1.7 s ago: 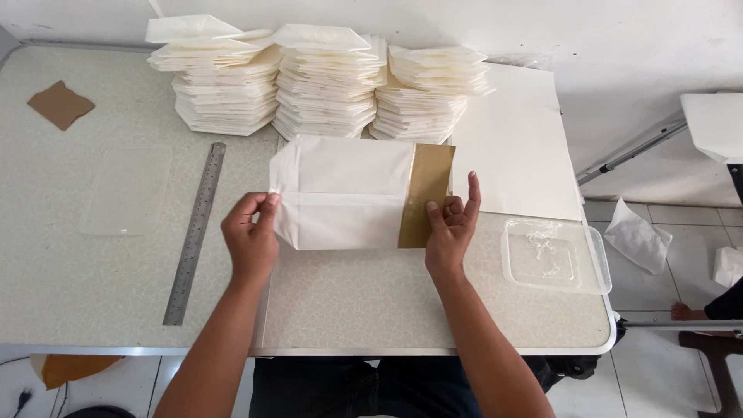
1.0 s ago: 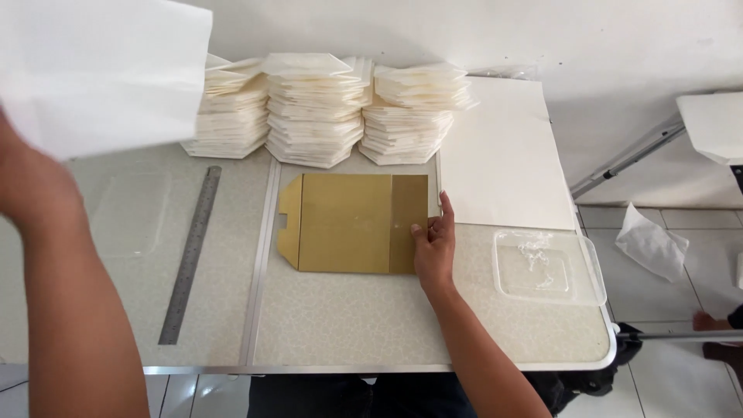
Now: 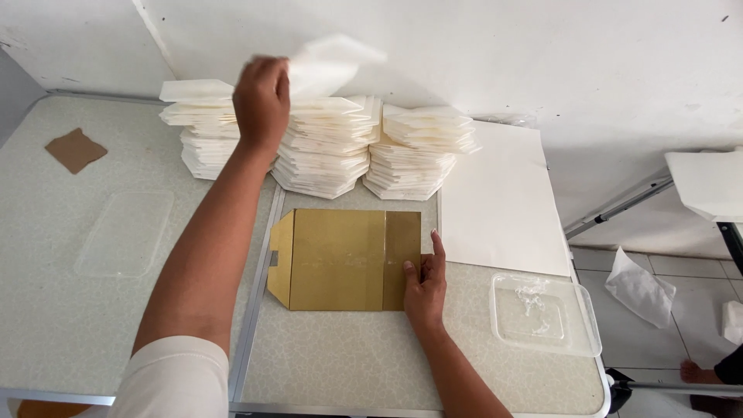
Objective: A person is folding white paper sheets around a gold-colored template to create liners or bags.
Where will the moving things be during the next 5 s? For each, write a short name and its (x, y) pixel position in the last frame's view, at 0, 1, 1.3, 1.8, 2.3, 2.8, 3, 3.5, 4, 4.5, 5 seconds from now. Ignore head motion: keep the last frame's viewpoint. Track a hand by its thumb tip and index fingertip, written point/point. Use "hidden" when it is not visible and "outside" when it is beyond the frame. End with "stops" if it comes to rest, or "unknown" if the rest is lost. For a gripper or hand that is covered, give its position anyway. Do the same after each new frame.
folded white paper bag: (325, 65) (316, 74) (329, 103) (329, 108) (325, 102) stops
gold template: (345, 260) (346, 260) (344, 262) (345, 261) (346, 259) (343, 261) (341, 261) (347, 264) (345, 264) (314, 243) (311, 242)
left hand: (279, 67)/(286, 68) (305, 106)/(306, 108) (312, 106)/(312, 110) (359, 129)/(347, 91) (351, 149)/(346, 127) (352, 215)/(345, 201) (373, 203)/(370, 186) (381, 136)/(376, 134) (378, 135)/(371, 126) (474, 159)/(490, 155) (451, 161)/(458, 148)

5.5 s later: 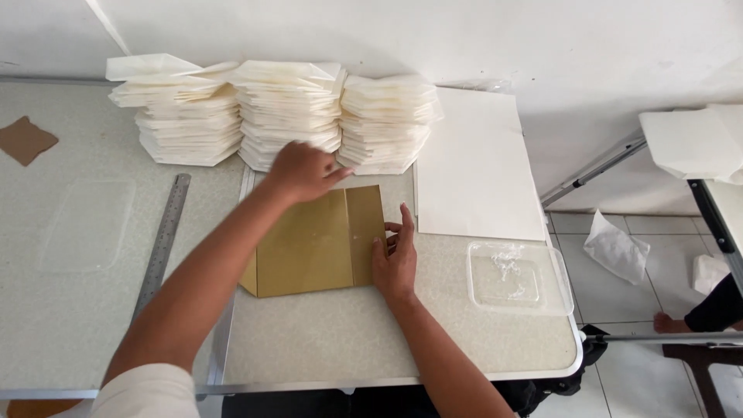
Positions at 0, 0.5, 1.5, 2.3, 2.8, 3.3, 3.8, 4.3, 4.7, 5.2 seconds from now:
gold template: (313, 243) (302, 281) (299, 266) (301, 272) (312, 285) (248, 315) stops
white paper sheet: (476, 163) (476, 163) (466, 164) (468, 158) (495, 196) (384, 224) (364, 196) (283, 259) stops
white paper sheet: hidden hidden hidden hidden hidden hidden hidden (348, 229) (313, 239) (309, 234)
left hand: (349, 173)/(328, 177) (294, 236)/(294, 235) (289, 246)/(284, 245) (288, 251)/(283, 251) (289, 245)/(281, 243) (303, 223)/(308, 211) (235, 180)/(222, 207) (292, 224)/(299, 225) (301, 257)/(302, 251) (306, 259)/(300, 259)
right hand: (380, 243)/(406, 207) (406, 224)/(432, 188) (416, 219)/(439, 182) (444, 199)/(451, 165) (399, 184)/(380, 166) (407, 143)/(432, 112) (497, 109)/(519, 90) (281, 270)/(304, 209) (282, 279)/(319, 211) (287, 277)/(326, 192)

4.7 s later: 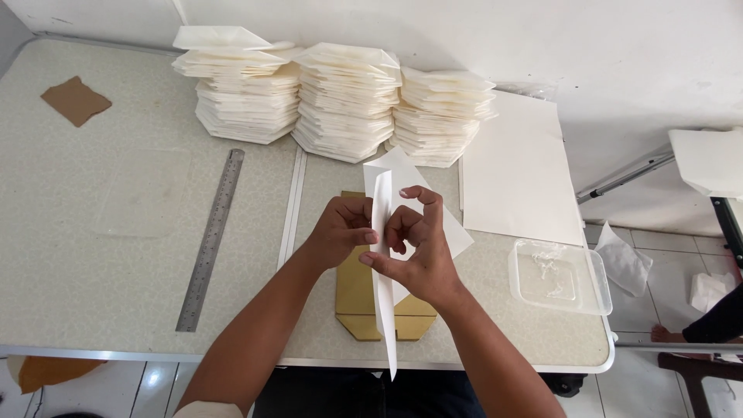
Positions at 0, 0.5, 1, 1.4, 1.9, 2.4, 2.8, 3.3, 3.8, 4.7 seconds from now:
white paper sheet: (381, 238) (381, 239) (381, 239) (383, 238) (374, 250) (381, 225) (372, 189) (367, 187) stops
white paper sheet: (395, 221) (395, 216) (395, 216) (398, 215) (391, 261) (464, 222) (581, 209) (592, 226) (600, 198) (569, 179)
left hand: (383, 237)/(380, 232) (391, 239)/(380, 239) (390, 237)/(379, 240) (390, 235)/(380, 237) (387, 221)/(388, 226) (343, 190)/(348, 187) (287, 173)/(276, 178) (268, 173)/(251, 180) (262, 171)/(244, 178) (264, 170)/(250, 178)
right hand: (363, 256)/(403, 194) (373, 255)/(416, 176) (375, 257)/(421, 175) (379, 256)/(414, 180) (389, 235)/(408, 179) (504, 188)/(543, 134) (711, 219)/outside (711, 275)/outside (708, 241)/outside (652, 240)/(693, 231)

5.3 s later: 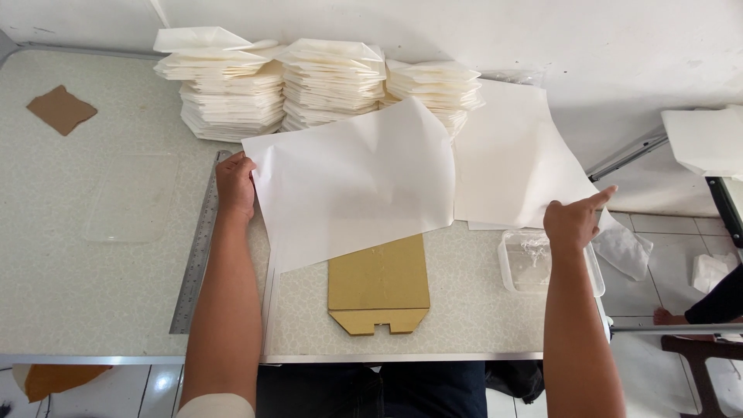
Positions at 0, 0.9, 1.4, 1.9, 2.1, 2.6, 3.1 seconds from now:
white paper sheet: (354, 181) (354, 183) (356, 185) (356, 186) (355, 189) (349, 192) (328, 220)
left hand: (254, 169)/(241, 178) (253, 169)/(237, 179) (254, 171)/(241, 179) (255, 173)/(238, 181) (253, 172)/(237, 180) (247, 163)/(243, 168) (368, 221)/(354, 180)
right hand: (562, 211)/(615, 190) (557, 208)/(609, 186) (566, 211)/(615, 180) (558, 209)/(605, 178) (544, 204)/(610, 161) (443, 188)/(474, 142) (430, 214)/(466, 190)

